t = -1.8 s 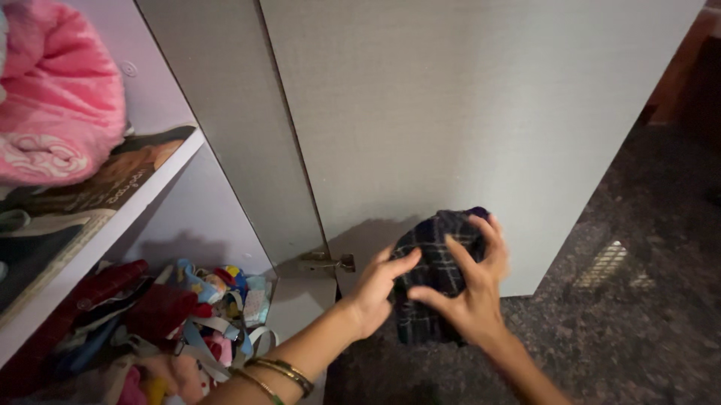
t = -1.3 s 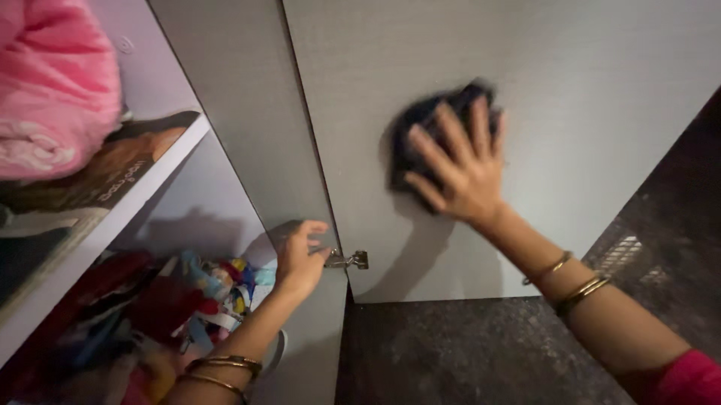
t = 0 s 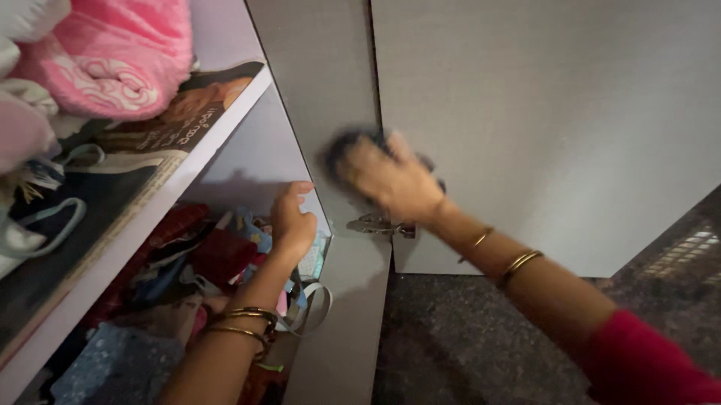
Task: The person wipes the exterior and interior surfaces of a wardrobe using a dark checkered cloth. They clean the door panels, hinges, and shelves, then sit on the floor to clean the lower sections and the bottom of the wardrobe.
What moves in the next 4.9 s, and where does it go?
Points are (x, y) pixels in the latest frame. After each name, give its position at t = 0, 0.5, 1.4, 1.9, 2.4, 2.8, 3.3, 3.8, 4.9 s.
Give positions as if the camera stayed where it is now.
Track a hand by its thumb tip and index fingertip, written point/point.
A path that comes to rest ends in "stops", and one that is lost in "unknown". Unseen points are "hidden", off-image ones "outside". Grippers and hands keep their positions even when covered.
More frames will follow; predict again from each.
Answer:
dark checkered cloth: (366, 163) (335, 163) (415, 234) (419, 210) (421, 240) (413, 242) (443, 233) (521, 176) (601, 172)
left hand: (303, 219)/(310, 189) (294, 231)/(305, 208) (342, 242)/(360, 220) (346, 245)/(367, 221) (355, 250)/(376, 227) (365, 248)/(386, 227) (382, 235)/(396, 219) (411, 238)/(430, 225) (501, 225)/(546, 195)
right hand: (374, 201)/(343, 173) (342, 191)/(309, 169) (440, 260)/(407, 248) (427, 240)/(408, 223) (416, 258)/(410, 235) (404, 265)/(409, 239) (458, 250)/(428, 240) (513, 213)/(500, 193) (570, 179)/(620, 166)

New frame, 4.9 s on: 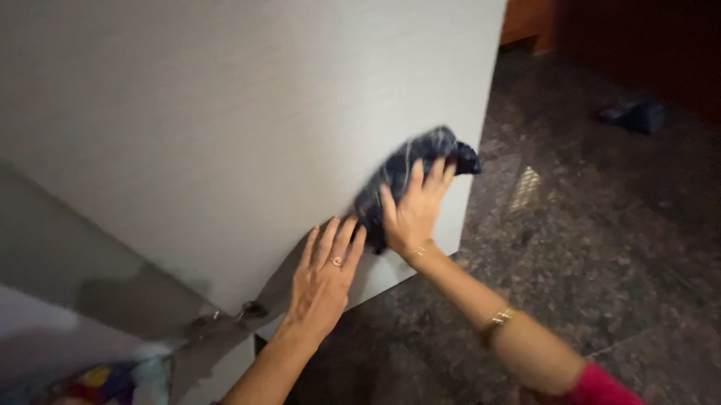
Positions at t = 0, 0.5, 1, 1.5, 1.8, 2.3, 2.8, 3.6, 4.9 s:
dark checkered cloth: (408, 178) (402, 249) (438, 233) (324, 307) (289, 324) (437, 215) (325, 291) (370, 310) (205, 365)
left hand: (337, 269)/(360, 228) (341, 260)/(364, 209) (338, 263)/(359, 215) (240, 333)/(251, 307) (223, 343)/(240, 308) (167, 357)/(180, 289) (202, 334)/(208, 279) outside/(201, 374) outside
right hand: (389, 193)/(419, 168) (410, 228)/(434, 236) (452, 211)/(475, 216) (353, 289)/(361, 299) (312, 305)/(281, 305) (442, 199)/(468, 191) (328, 309)/(302, 307) (367, 325)/(350, 319) outside/(198, 373)

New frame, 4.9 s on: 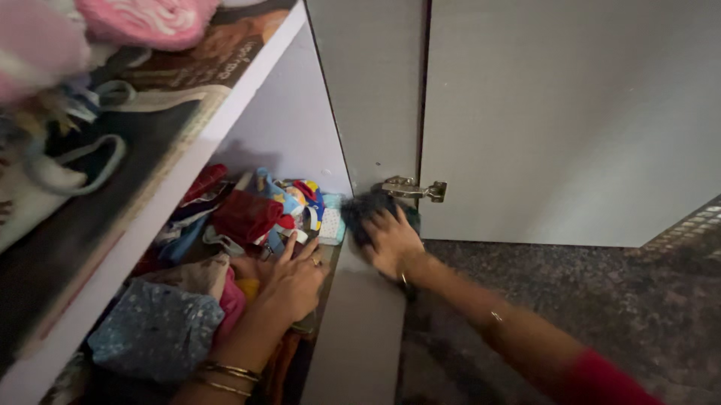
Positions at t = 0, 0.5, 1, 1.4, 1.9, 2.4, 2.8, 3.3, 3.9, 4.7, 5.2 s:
dark checkered cloth: (377, 217) (405, 236) (354, 338) (376, 234) (377, 225) (380, 223) (345, 346) outside hidden hidden hidden
left hand: (312, 287)/(322, 272) (315, 280)/(324, 246) (307, 267)/(322, 238) (306, 268)/(324, 240) (324, 255)/(340, 226) (328, 251)/(335, 219) outside unknown
right hand: (365, 251)/(367, 221) (401, 256)/(398, 225) (379, 390)/(339, 348) (361, 258)/(362, 231) (378, 243)/(362, 208) (373, 242)/(370, 219) (347, 387)/(325, 368) outside unknown

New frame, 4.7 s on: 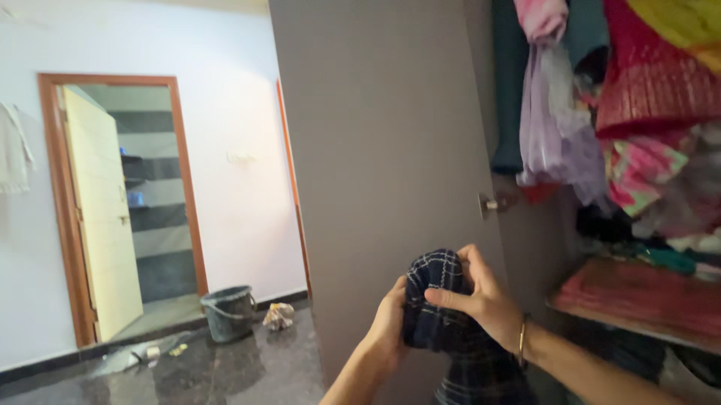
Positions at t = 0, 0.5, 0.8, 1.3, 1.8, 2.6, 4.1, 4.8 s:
dark checkered cloth: (442, 309) (388, 271) (351, 221) (344, 235) (336, 221) (411, 179) (509, 211) (493, 212)
grey-brown wardrobe door: (389, 191) (387, 161) (387, 154) (387, 163) (389, 157) (372, 139) (371, 165) (367, 180)
left hand: (411, 287)/(428, 277) (308, 244)/(297, 240) (290, 198)/(308, 209) (275, 205)/(317, 218) (263, 198)/(301, 208) (407, 167)/(379, 134) (423, 194)/(407, 160) (422, 197)/(408, 162)
right hand: (429, 294)/(438, 269) (371, 292)/(380, 259) (330, 209)/(343, 187) (327, 250)/(322, 223) (313, 220)/(313, 193) (390, 158)/(398, 140) (499, 206)/(509, 200) (492, 221)/(492, 213)

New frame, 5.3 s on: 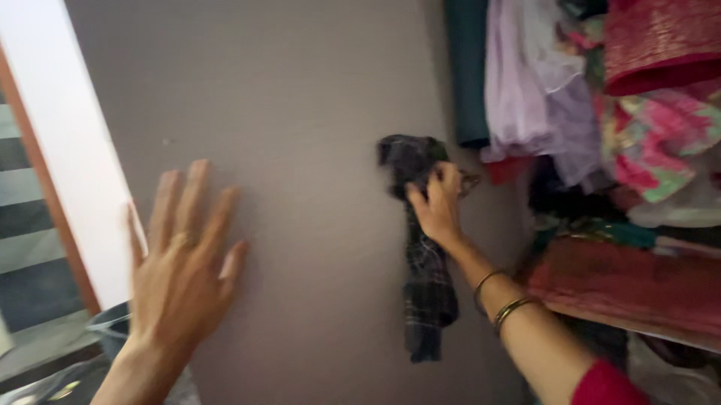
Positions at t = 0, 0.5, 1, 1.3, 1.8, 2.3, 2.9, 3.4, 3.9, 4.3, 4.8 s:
dark checkered cloth: (419, 214) (282, 229) outside (206, 257) (265, 288) (316, 347) (386, 315) (463, 307) (484, 220) (483, 263) outside
grey-brown wardrobe door: (287, 191) (307, 212) (320, 245) (325, 250) (318, 246) (314, 246) (307, 232) (289, 223) (313, 216) (333, 222) (343, 255)
left hand: (240, 250)/(226, 195) (192, 280)/(163, 247) (101, 324)/(179, 288) (77, 353)/(146, 312) (235, 327)/(180, 282) (251, 311)/(199, 268) (269, 309)/(201, 273) (411, 306)/(395, 261) (411, 299)/(396, 258) (430, 326)/(430, 275) (428, 322)/(425, 276)
right hand: (408, 183)/(430, 160) (276, 237)/(282, 205) outside (216, 267)/(201, 236) (280, 292)/(288, 270) (311, 371)/(321, 332) (367, 329)/(395, 306) (450, 309)/(461, 294) (476, 212)/(489, 208) (468, 259)/(470, 268) (509, 373)/(506, 374)

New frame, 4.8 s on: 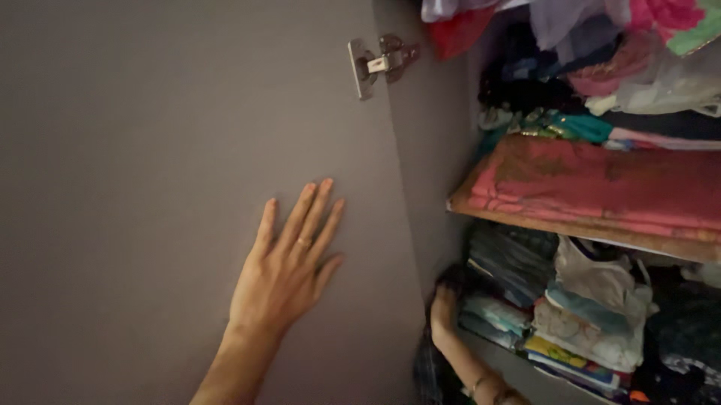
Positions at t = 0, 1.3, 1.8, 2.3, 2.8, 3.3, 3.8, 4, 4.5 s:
dark checkered cloth: (442, 315) outside outside outside (436, 381) (373, 360) (317, 283) (357, 363) (252, 369)
grey-brown wardrobe door: (197, 180) (82, 386) (82, 386) (82, 386) (82, 386) (124, 257) (87, 282) (141, 272) (174, 274)
left hand: (346, 260)/(342, 201) outside outside outside (194, 382)/(62, 403) (103, 402)/outside outside outside outside
right hand: (444, 283)/(442, 283) outside outside (483, 391)/(455, 362) (412, 252)/(417, 230) (393, 300)/(426, 283) (284, 286)/(298, 239) (325, 398)/(313, 366) outside/(191, 368)

